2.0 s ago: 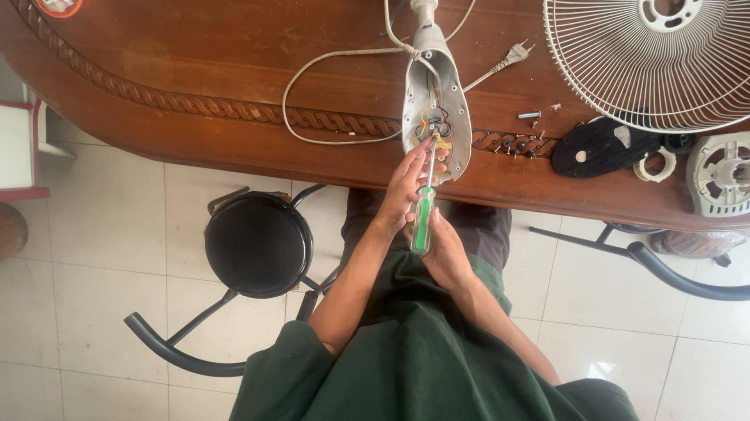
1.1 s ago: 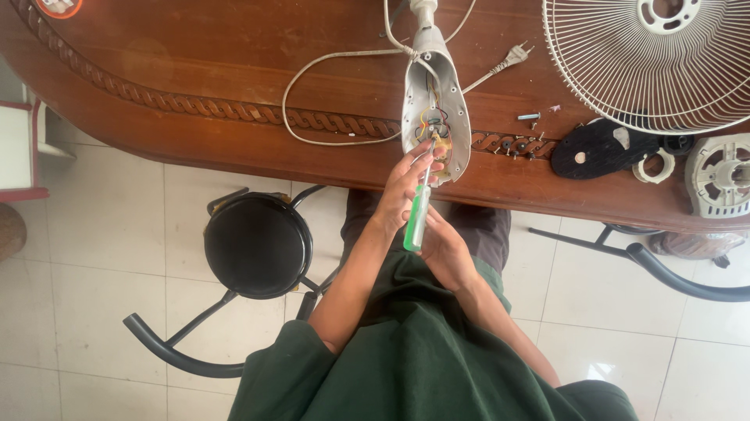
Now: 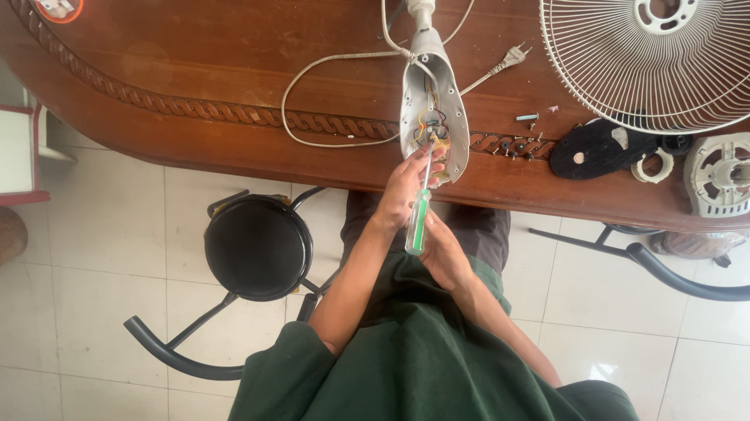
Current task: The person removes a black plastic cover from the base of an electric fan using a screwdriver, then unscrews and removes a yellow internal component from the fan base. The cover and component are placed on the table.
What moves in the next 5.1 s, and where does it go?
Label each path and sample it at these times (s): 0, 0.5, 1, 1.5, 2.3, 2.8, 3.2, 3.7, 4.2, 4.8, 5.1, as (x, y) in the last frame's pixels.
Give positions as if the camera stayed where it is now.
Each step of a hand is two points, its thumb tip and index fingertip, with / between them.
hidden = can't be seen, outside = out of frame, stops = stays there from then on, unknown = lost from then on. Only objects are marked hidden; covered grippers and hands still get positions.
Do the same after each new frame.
white plastic fan base: (435, 105) (430, 108) (424, 109) (422, 110) (421, 110) (420, 110) (435, 108) (439, 110) (436, 109) (433, 111) (431, 113)
left hand: (423, 157)/(435, 145) (420, 148)/(435, 150) (422, 150)/(432, 149) (422, 151)/(431, 149) (418, 156)/(428, 148) (418, 156)/(414, 140) (434, 154)/(436, 140) (439, 149)/(443, 138) (438, 151)/(434, 148) stops
right hand: (429, 217)/(411, 202) (432, 218)/(414, 210) (428, 217)/(409, 208) (426, 218)/(409, 206) (424, 219)/(408, 205) (426, 219)/(409, 204) (431, 217)/(416, 201) (428, 220)/(432, 188) (417, 223)/(428, 191) (412, 229)/(425, 193) (412, 231)/(425, 195)

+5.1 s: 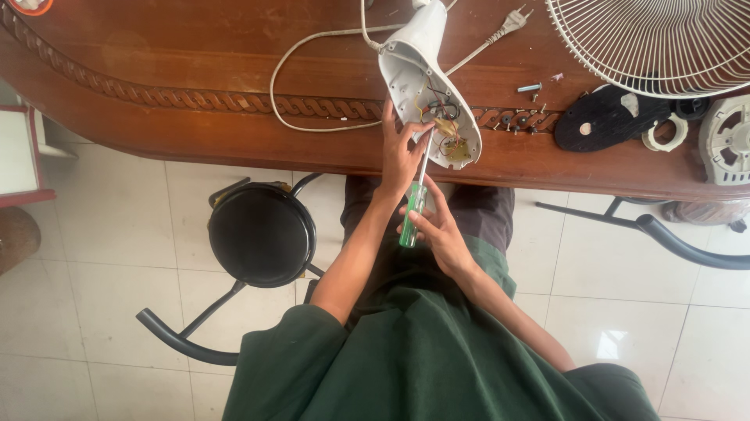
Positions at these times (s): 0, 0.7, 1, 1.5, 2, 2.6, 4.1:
green-handled screwdriver: (417, 193) (418, 198) (419, 200) (419, 201) (427, 203) (505, 181) (496, 171)
left hand: (432, 133)/(429, 126) (428, 136)/(423, 130) (426, 138)/(420, 132) (426, 139)/(418, 129) (426, 140)/(416, 122) (410, 135)/(396, 124) (411, 135)/(401, 129)
right hand: (412, 215)/(424, 176) (414, 223)/(424, 183) (415, 225)/(424, 186) (415, 227)/(423, 187) (424, 232)/(430, 189) (491, 212)/(505, 174) (502, 190)/(488, 174)

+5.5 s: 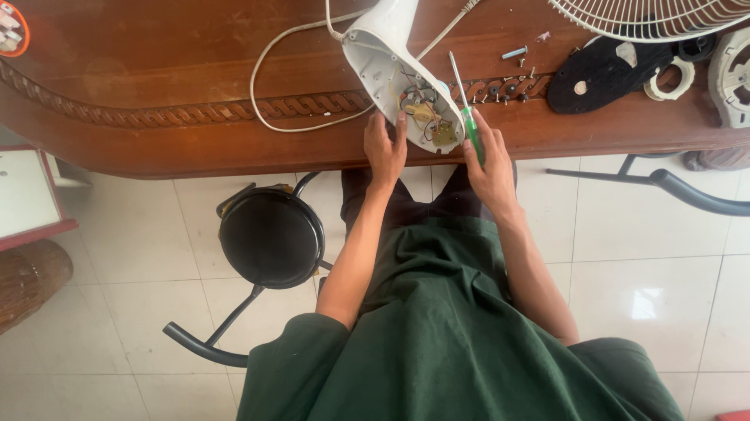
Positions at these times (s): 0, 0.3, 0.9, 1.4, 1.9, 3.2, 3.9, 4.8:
green-handled screwdriver: (468, 113) (453, 114) (437, 114) (420, 130) stops
white plastic fan base: (400, 78) (389, 76) (388, 74) (408, 67) (420, 62) (416, 72) stops
yellow plastic switch component: (421, 112) (421, 112) (421, 112) (421, 112) (421, 112) (417, 118) (436, 111) (435, 115)
left hand: (403, 115)/(393, 107) (384, 111)/(384, 101) (365, 103)/(372, 89) (379, 98)/(377, 76) (393, 103)/(389, 77) (395, 106)/(388, 84) stops
right hand: (468, 144)/(476, 111) (463, 147)/(464, 113) (454, 148)/(459, 120) (461, 116)/(466, 92) (437, 105)/(439, 79) (415, 125)/(434, 109) (443, 119)/(451, 102) (455, 113)/(451, 102)

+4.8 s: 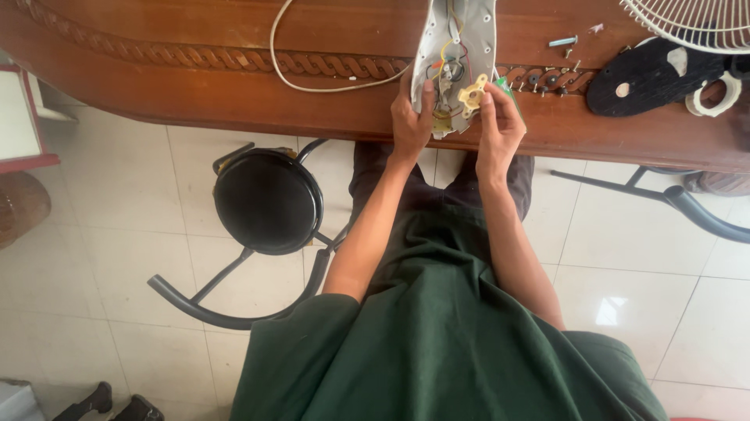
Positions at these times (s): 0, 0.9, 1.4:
white plastic fan base: (455, 54) (453, 54) (453, 37)
yellow plastic switch component: (472, 96) (478, 114) (596, 102)
left hand: (429, 83)/(424, 60) (422, 103)/(393, 74) (565, 138)/(573, 72)
right hand: (487, 98)/(483, 86) (476, 118)/(477, 102) (568, 103)/(580, 79)

